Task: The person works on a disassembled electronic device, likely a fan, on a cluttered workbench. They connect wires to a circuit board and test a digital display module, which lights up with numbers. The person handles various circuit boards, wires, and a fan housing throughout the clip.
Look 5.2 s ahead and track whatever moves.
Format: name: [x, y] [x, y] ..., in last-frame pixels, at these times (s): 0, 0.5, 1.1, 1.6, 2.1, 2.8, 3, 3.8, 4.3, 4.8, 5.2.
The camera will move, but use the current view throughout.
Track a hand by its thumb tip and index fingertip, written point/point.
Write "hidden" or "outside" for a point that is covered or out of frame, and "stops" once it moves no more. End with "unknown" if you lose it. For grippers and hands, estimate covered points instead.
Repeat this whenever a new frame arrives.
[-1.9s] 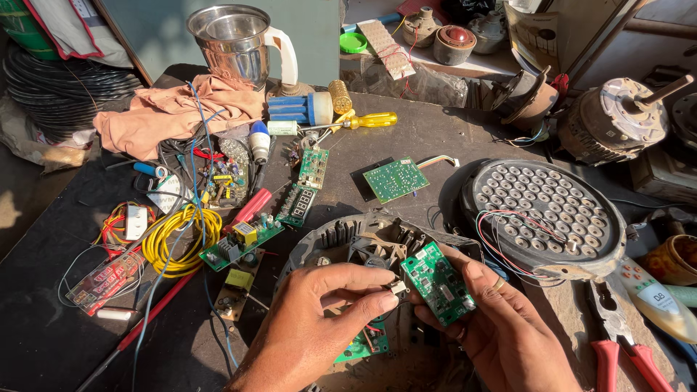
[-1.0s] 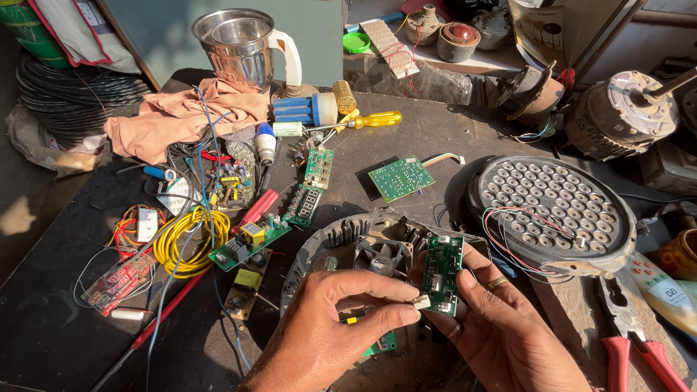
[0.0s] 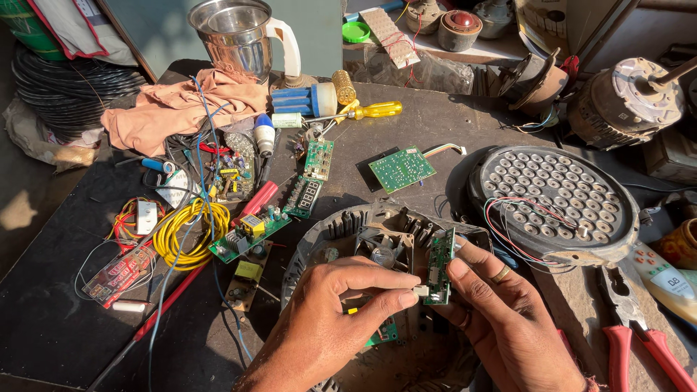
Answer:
green control circuit board with white sockets: [440, 267] [438, 268] [438, 270] [441, 270] [436, 273] [435, 276] [435, 277] [429, 276] [428, 271] [423, 284] [406, 281]
red and black lead with white connector: [418, 292] [417, 295] [417, 297] [419, 297] [421, 303] [426, 304] [427, 304] [425, 307] [428, 304] [394, 307] [373, 303]
left hand: [409, 298]/[417, 283] [408, 301]/[415, 286] [407, 302]/[411, 288] [411, 306]/[411, 290] [410, 312]/[416, 294] [406, 308]/[414, 303] [406, 308]/[416, 301] [409, 307]/[422, 301] [419, 303]/[421, 293] [413, 333]/[380, 234] [408, 321]/[393, 274]
right hand: [466, 272]/[448, 246] [463, 271]/[450, 255] [456, 274]/[444, 255] [456, 270]/[441, 249] [459, 268]/[444, 260] [451, 271]/[440, 263] [453, 272]/[441, 262] [451, 276]/[440, 261] [454, 278]/[445, 261] [464, 284]/[426, 255] [429, 303]/[416, 265]

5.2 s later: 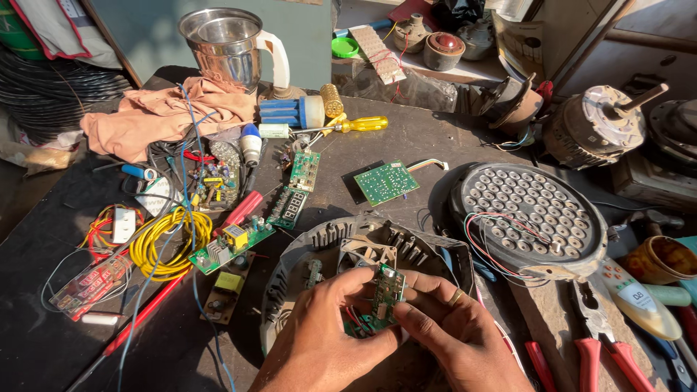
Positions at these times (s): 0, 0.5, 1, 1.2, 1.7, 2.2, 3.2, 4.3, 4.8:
green control circuit board with white sockets: [387, 294] [394, 309] [401, 316] [402, 319] [400, 316] [404, 312] [402, 310] [405, 319] [403, 317]
red and black lead with white connector: [354, 317] [360, 322] [371, 330] [371, 334] [372, 328] [379, 325] [385, 321] [397, 315] [394, 315]
multicolored thin wire harness: [488, 236] [488, 236] [481, 225] [482, 228] [529, 221] [503, 244] [456, 286] [423, 317] [418, 318]
left hand: [388, 335]/[374, 287] [398, 345]/[385, 279] [399, 354]/[393, 292] [401, 356]/[397, 289] [401, 346]/[386, 280] [399, 347]/[383, 282] [400, 338]/[391, 285] [409, 353]/[391, 281] [412, 352]/[382, 273]
right hand: [409, 316]/[396, 278] [478, 267]/[491, 245] [480, 272]/[478, 236] [483, 262]/[483, 247] [554, 248]/[552, 221] [509, 295]/[501, 283] [476, 302]/[470, 290] [448, 328]/[434, 305] [438, 335]/[424, 308]

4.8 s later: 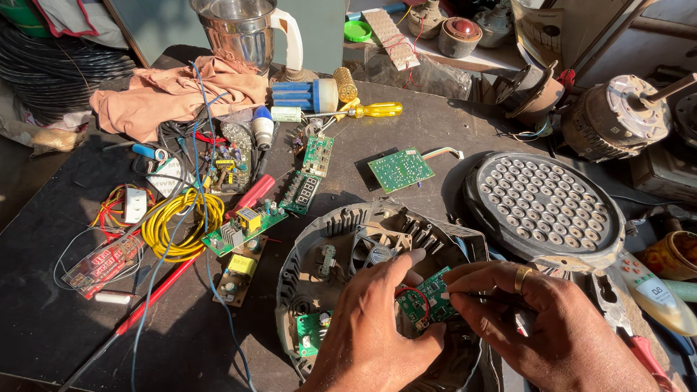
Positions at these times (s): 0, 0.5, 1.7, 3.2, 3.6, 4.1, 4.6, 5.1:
green control circuit board with white sockets: [429, 299] [429, 304] [431, 302] [450, 299] [452, 297] [454, 304] [449, 298] [429, 271]
red and black lead with white connector: [420, 297] [422, 299] [427, 303] [431, 305] [437, 305] [434, 313] [436, 302] [419, 287]
multicolored thin wire harness: [451, 298] [470, 367] [469, 370] [486, 354] [488, 353] [479, 361] [497, 356] [519, 317]
left hand: [439, 334]/[408, 256] [433, 338]/[399, 225] [437, 338]/[405, 214] [437, 337]/[429, 226] [442, 338]/[434, 235] [440, 340]/[444, 244] [448, 326]/[440, 245] [433, 305]/[421, 242]
right hand: [464, 318]/[449, 291] [458, 325]/[446, 303] [454, 331]/[440, 310] [451, 310]/[455, 274] [461, 311]/[458, 268] [453, 319]/[446, 282] [491, 280]/[474, 267] [601, 245]/[581, 245]

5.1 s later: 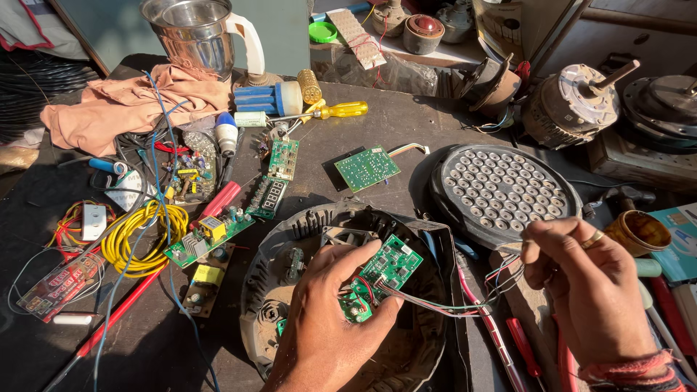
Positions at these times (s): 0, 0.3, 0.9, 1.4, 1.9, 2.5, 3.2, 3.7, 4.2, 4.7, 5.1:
green control circuit board with white sockets: [388, 269] [390, 273] [399, 273] [410, 292] [423, 329] [419, 300] [410, 300] [411, 303] [411, 305] [406, 308] [399, 317]
red and black lead with white connector: [367, 287] [365, 290] [378, 337] stops
multicolored thin wire harness: [474, 307] [461, 318] [505, 276] stops
thin fan lead with small white connector: hidden hidden hidden [324, 286] [385, 287] [384, 274] [387, 277] [389, 282] [384, 282] [383, 289] [377, 293]
left hand: [393, 302]/[379, 241] [399, 303]/[380, 242] [392, 320]/[373, 250] [316, 272]/[314, 259] [359, 298]/[377, 276] [370, 278]/[377, 269] [380, 279]/[377, 277] [387, 289]/[388, 285] [380, 287]/[382, 274] [376, 298]/[383, 283] [369, 308]/[367, 253]
right hand: [549, 231]/[532, 232] [489, 261]/[476, 253] [439, 271]/[431, 255] [432, 281]/[429, 269] [444, 318]/[431, 303] [439, 284]/[425, 271] [421, 280]/[412, 272] [417, 283]/[408, 271] [413, 285]/[405, 276] [405, 294]/[400, 273] [400, 305]/[396, 283]

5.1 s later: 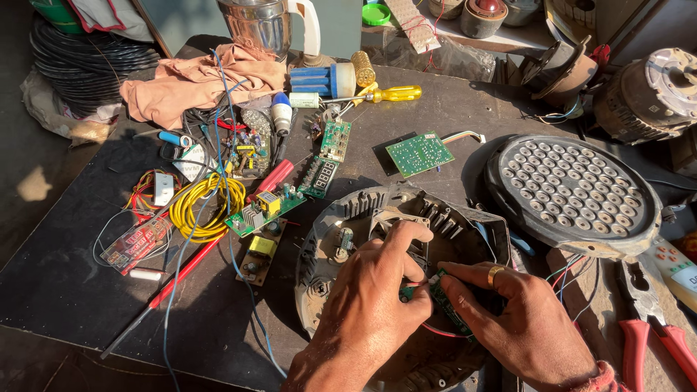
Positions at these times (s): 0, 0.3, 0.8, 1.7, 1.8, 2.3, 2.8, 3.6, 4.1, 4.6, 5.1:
green control circuit board with white sockets: [451, 306] [440, 309] [432, 308] [439, 298] [440, 301] [428, 313] [428, 313] [448, 306] hidden hidden hidden
thin fan lead with small white connector: [431, 280] [417, 279] [410, 279] [421, 266] [422, 267] [401, 265] [417, 274] hidden hidden hidden hidden
long blue two-strand wire: [224, 176] [224, 176] [224, 176] [224, 176] [224, 176] [224, 176] [224, 176] [224, 176] [224, 176] [219, 184] [230, 194]
left hand: [421, 294]/[424, 238] [414, 291]/[414, 235] [409, 287]/[412, 235] [416, 274]/[400, 191] [415, 278]/[403, 198] [398, 272]/[398, 253] [413, 277]/[416, 269] [320, 207]/[312, 197] [241, 188]/[240, 178] [189, 195]/[183, 188] [213, 193]/[192, 188]
right hand: [451, 295]/[447, 272] [446, 299]/[442, 270] [438, 301]/[435, 274] [442, 276]/[443, 262] [442, 275]/[444, 265] [446, 281]/[442, 273] [443, 286]/[437, 274] [464, 287]/[456, 262] [371, 341]/[355, 286] [351, 306]/[352, 238] [262, 284]/[274, 254]

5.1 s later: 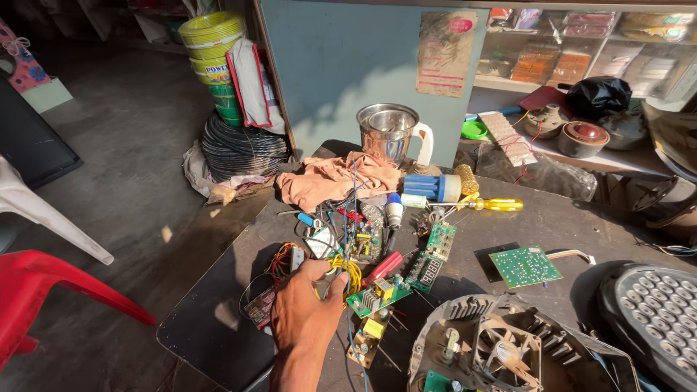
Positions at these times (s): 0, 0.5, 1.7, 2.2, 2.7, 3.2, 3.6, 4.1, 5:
long blue two-strand wire: [346, 272] [250, 228] [565, 358] [431, 285] [410, 284] [406, 281] [399, 284] [469, 294] [409, 278]
left hand: [346, 276]/[328, 268] [266, 240]/[254, 238] [601, 369]/[603, 365] [432, 286]/[450, 287] [411, 283]/[425, 280] [405, 281]/[421, 279] [406, 279]/[421, 281] [477, 304]/[492, 304] [419, 290]/[432, 298]
right hand: [384, 376]/[398, 348] [432, 388]/[438, 387] outside outside outside outside outside outside [655, 378]/[636, 349]

